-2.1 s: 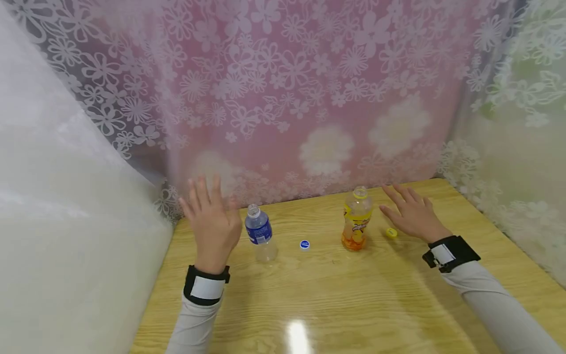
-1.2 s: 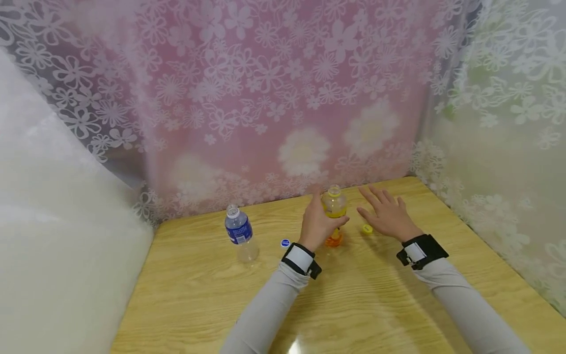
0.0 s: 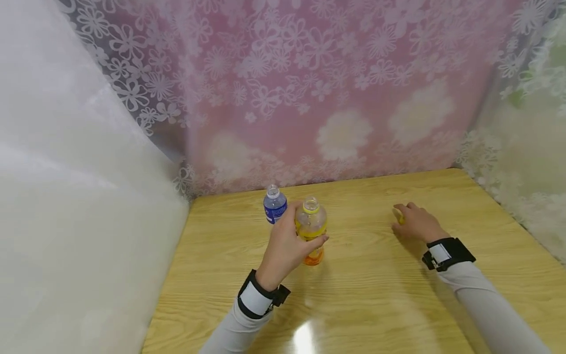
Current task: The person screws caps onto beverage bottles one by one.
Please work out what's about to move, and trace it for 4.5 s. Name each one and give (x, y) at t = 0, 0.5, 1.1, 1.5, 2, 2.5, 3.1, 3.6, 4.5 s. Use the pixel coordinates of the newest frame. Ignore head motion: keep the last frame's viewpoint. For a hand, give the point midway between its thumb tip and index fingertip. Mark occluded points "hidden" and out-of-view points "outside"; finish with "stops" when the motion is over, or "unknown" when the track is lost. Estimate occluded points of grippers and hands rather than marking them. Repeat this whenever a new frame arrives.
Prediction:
yellow-label iced tea bottle: (311, 232) (310, 235) (320, 236) (320, 237) (321, 238) (322, 239) stops
yellow bottle cap: (401, 218) (380, 212) (340, 198) (324, 204) (324, 206) (324, 204) (323, 205) (324, 206) (330, 207)
left hand: (321, 219) (320, 221) (329, 222) (327, 222) (328, 222) (330, 223) (331, 224) (330, 223) (335, 226)
right hand: (396, 217) (401, 221) (340, 201) (324, 207) (323, 210) (323, 207) (321, 209) (324, 208) (326, 211)

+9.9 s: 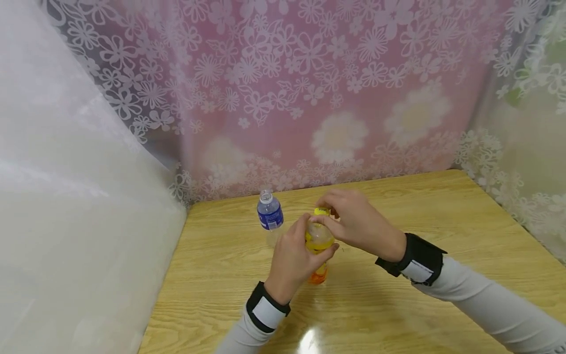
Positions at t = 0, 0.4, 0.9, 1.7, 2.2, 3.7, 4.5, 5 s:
yellow-label iced tea bottle: (319, 247) (315, 243) (316, 241) (212, 201) (207, 193) stops
yellow bottle cap: (322, 212) (315, 212) (318, 208) (193, 176) (195, 171) stops
blue-label clear bottle: (272, 219) (272, 219) (272, 219) (272, 219) (272, 219) (275, 221) (312, 232) (315, 231)
left hand: (329, 231) (325, 228) (325, 227) (214, 191) (206, 182) (280, 209) (320, 217) (324, 217)
right hand: (319, 217) (314, 216) (318, 214) (342, 199) (348, 208) (337, 220) unknown

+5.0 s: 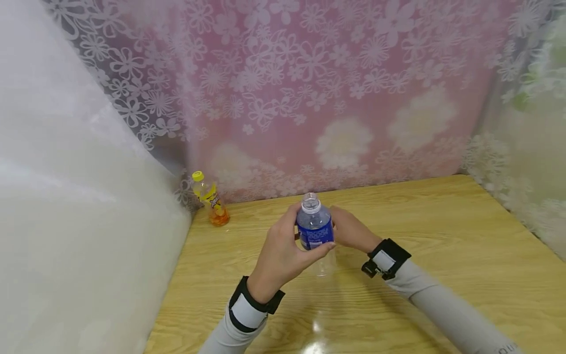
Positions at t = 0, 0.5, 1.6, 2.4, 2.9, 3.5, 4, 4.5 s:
blue and white bottle cap: hidden (325, 188) (316, 201) (317, 202) (317, 204) (318, 203) (321, 206) (321, 208)

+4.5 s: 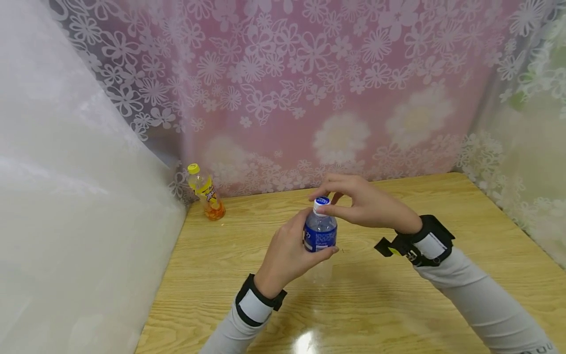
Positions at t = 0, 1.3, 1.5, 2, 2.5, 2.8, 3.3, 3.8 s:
blue-label clear bottle: (320, 239) (318, 240) (319, 239) (318, 237) (316, 238) (314, 239) (264, 204) (236, 183)
blue and white bottle cap: (322, 204) (321, 204) (320, 205) (321, 202) (318, 205) (317, 205) (259, 179) (226, 163)
left hand: (331, 226) (328, 228) (328, 227) (327, 224) (325, 225) (323, 225) (271, 194) (238, 175)
right hand: (318, 206) (317, 208) (315, 207) (317, 204) (313, 209) (312, 209) (330, 200) (348, 203)

